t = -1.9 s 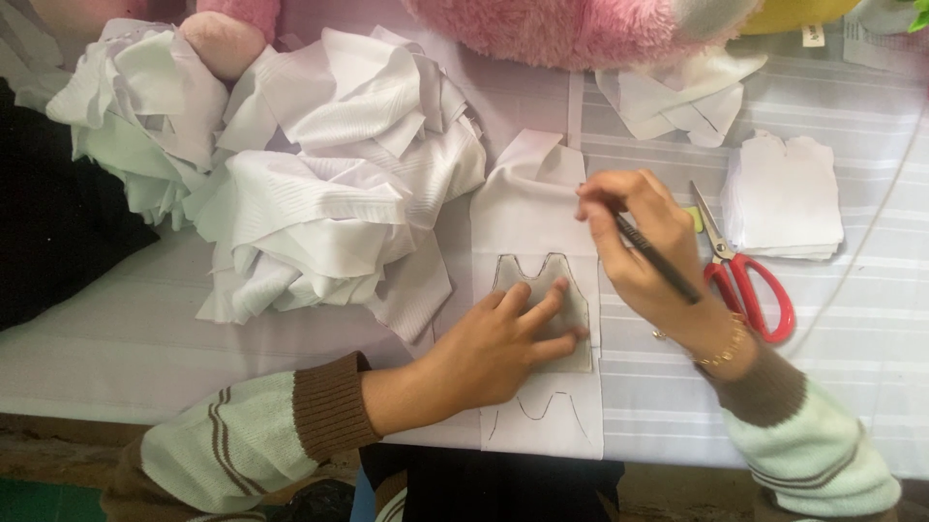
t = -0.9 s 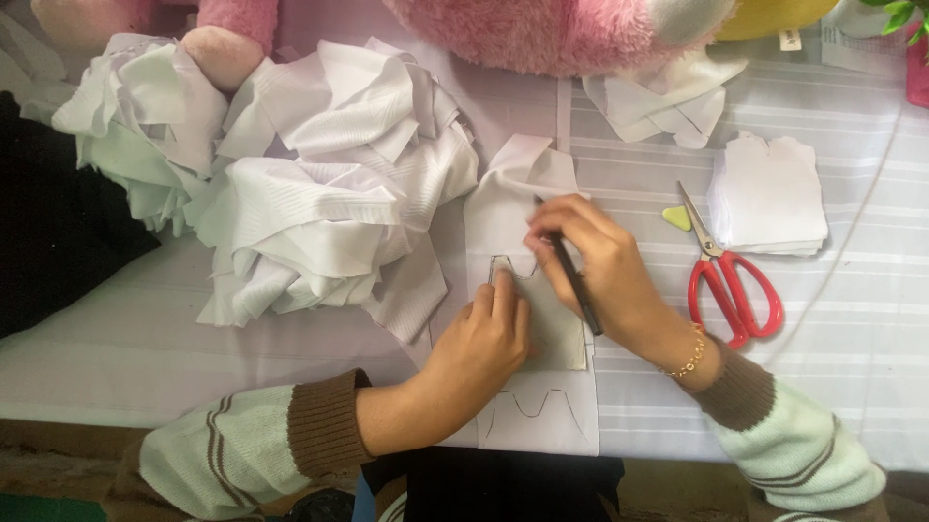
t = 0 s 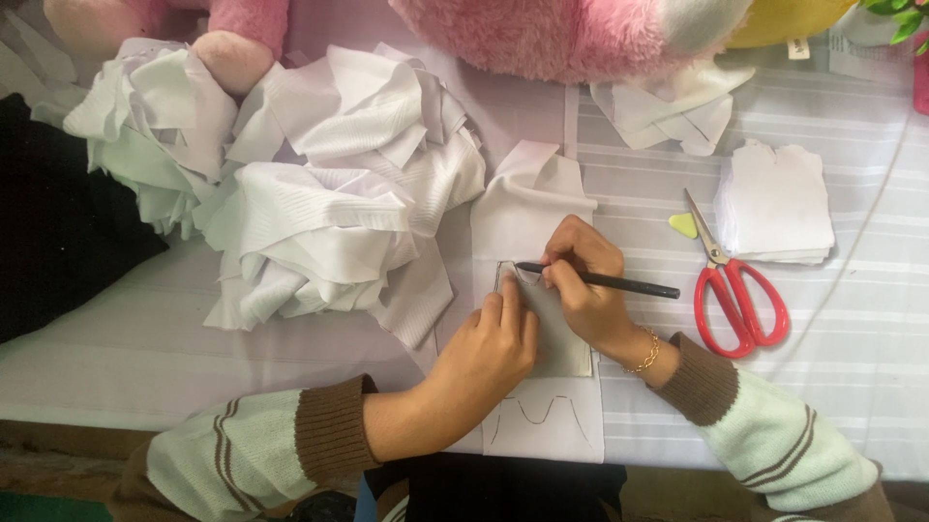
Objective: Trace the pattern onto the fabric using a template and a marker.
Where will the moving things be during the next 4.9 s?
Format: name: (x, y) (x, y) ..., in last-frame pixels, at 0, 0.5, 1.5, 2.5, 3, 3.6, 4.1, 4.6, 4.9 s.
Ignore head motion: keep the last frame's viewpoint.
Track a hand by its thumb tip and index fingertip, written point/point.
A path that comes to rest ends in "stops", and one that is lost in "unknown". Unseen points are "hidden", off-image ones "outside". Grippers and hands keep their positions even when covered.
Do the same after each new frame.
black marker pen: (598, 280) (601, 282) (593, 278) (610, 273) (585, 268) (589, 266) (582, 270) (596, 268) (575, 275)
left hand: (500, 318)/(508, 328) (536, 345)/(507, 325) (539, 352)/(509, 323) (510, 320)/(521, 304) (539, 349)/(530, 300) (539, 345)/(534, 299) (541, 346)/(536, 300) (509, 332)/(533, 302) (509, 334)/(531, 303)
right hand: (555, 266)/(554, 275) (556, 268)/(558, 275) (552, 263)/(552, 274) (569, 264)/(572, 282) (540, 260)/(547, 265) (548, 255)/(550, 266) (542, 263)/(543, 268) (551, 259)/(551, 266) (535, 263)/(533, 272)

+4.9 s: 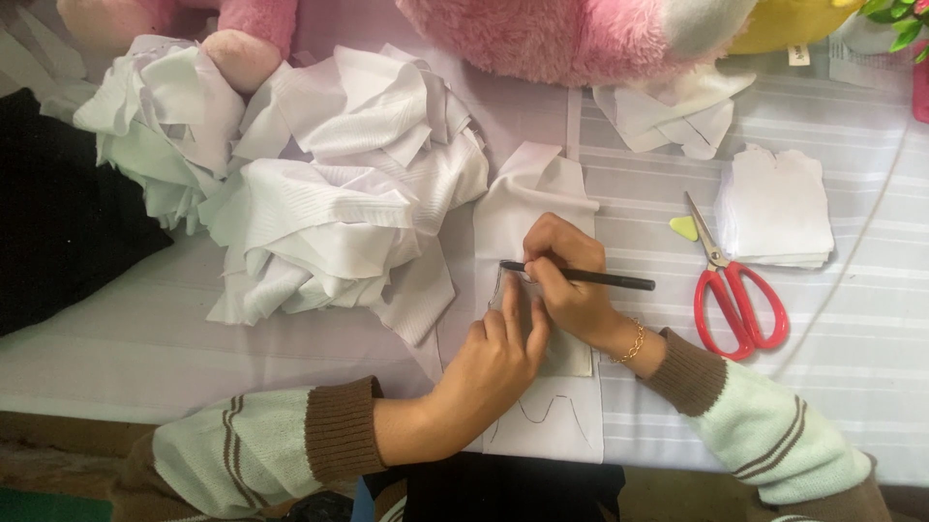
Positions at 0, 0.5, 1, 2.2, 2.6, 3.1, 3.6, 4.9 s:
black marker pen: (578, 274) (576, 279) (575, 279) (575, 281) (573, 279) (572, 284) (566, 298) (573, 280)
left hand: (511, 333)/(533, 302) (509, 333)/(530, 303) (511, 334)/(531, 303) (519, 331)/(522, 327) (501, 334)/(521, 324) (519, 338)/(521, 335) (516, 338)/(520, 333) (578, 363)/(527, 319)
right hand: (538, 262)/(537, 271) (536, 268)/(535, 279) (535, 268)/(534, 279) (536, 268)/(534, 281) (535, 262)/(535, 273) (535, 272)/(532, 284) (523, 294)/(527, 305) (529, 277)/(530, 282)

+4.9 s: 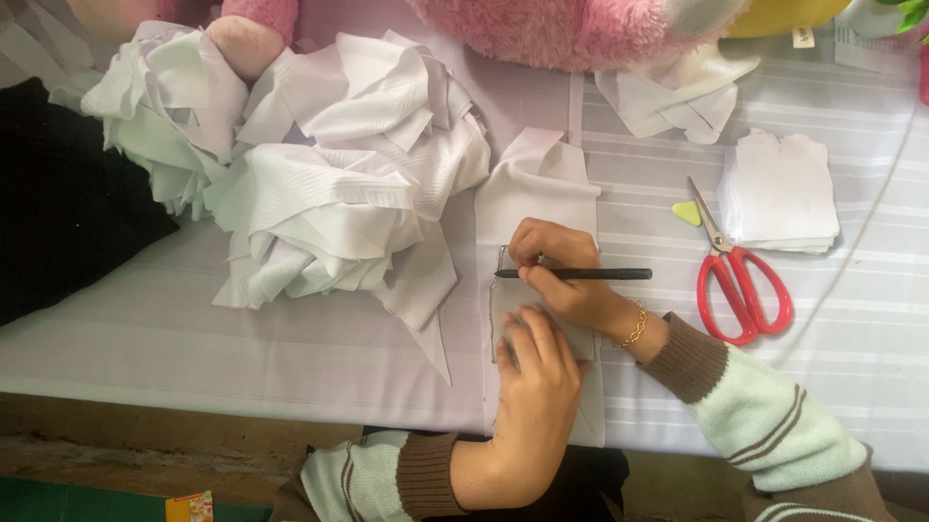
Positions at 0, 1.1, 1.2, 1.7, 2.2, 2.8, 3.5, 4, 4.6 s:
black marker pen: (573, 273) (564, 286) (560, 289) (549, 291) (547, 299) (539, 320) (525, 353) (528, 352) (626, 294)
left hand: (580, 356)/(528, 312) (597, 361)/(549, 322) (567, 355)/(550, 321) (560, 360)/(552, 328) (591, 360)/(552, 333) (580, 364)/(563, 351) (530, 426)/(563, 439) (530, 422)/(555, 428) (544, 347)/(556, 317)
right hand: (530, 269)/(530, 274) (549, 280)/(530, 284) (545, 285)/(528, 287) (529, 277)/(516, 289) (525, 292)/(518, 299) (513, 306)/(508, 325) (494, 334)/(493, 362) (493, 337)/(500, 366) (567, 268)/(563, 243)

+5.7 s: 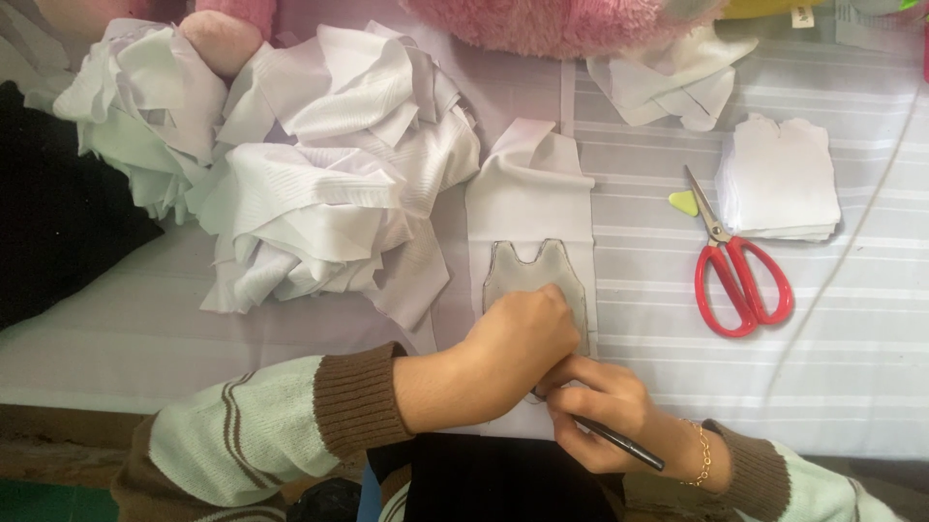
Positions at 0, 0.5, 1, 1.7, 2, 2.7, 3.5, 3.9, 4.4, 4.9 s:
black marker pen: (598, 429) (588, 427) (597, 429) (637, 409) (667, 396) (712, 341) (665, 237) stops
gray tank-top template: (534, 302) (534, 302) (534, 302) (534, 302) (534, 302) (534, 302) (534, 302) (625, 221) (689, 246) (704, 286)
left hand: (537, 359)/(527, 360) (526, 333)/(529, 360) (534, 332)/(534, 356) (512, 332)/(531, 363) (515, 346)/(535, 365) (492, 333)/(527, 361) (510, 225)/(523, 197) (514, 234)/(521, 236) (550, 325)/(551, 290) (565, 402)/(553, 395)
right hand: (559, 399)/(561, 411) (557, 397)/(540, 403) (564, 396)/(544, 397) (612, 372)/(599, 383) (646, 365)/(633, 376) (688, 310)/(681, 321) (539, 319)/(548, 241) (687, 189)/(696, 170) (724, 190)/(711, 178) (697, 197)/(669, 203)

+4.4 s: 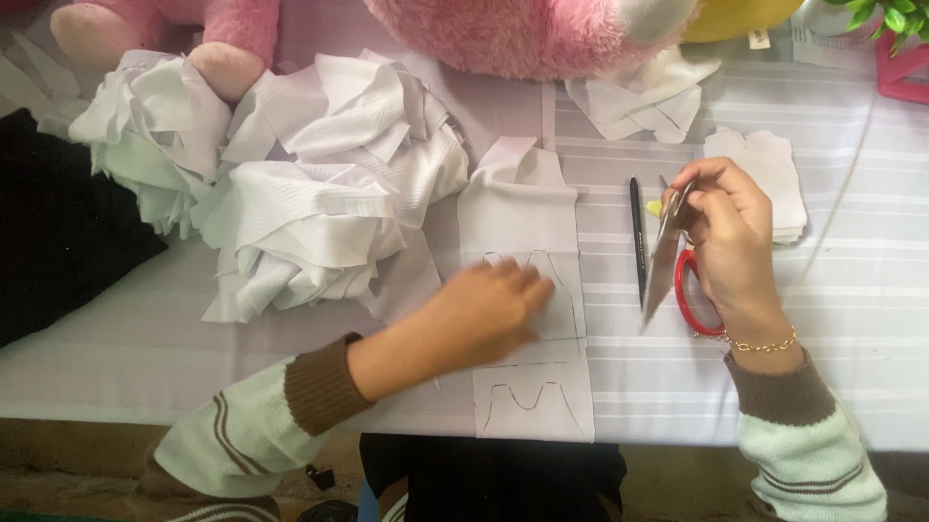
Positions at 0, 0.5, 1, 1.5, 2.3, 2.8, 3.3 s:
gray tank-top template: (666, 254) (682, 291) (639, 308) (661, 284) (585, 255) (543, 268) (535, 268)
white fabric strip with traced outlines: (525, 297) (527, 298) (536, 371) stops
left hand: (538, 331)/(538, 298) (555, 407)/(542, 400) (551, 503)/(544, 483) (517, 269)/(537, 240) (515, 237)/(530, 214) (481, 227)/(510, 195) (498, 237)/(509, 216)
right hand: (693, 199)/(680, 189) (668, 207)/(643, 213) (580, 236)/(575, 224) (643, 231)/(616, 235) (619, 206)/(602, 197) (522, 298)/(522, 256) (507, 321)/(495, 259)

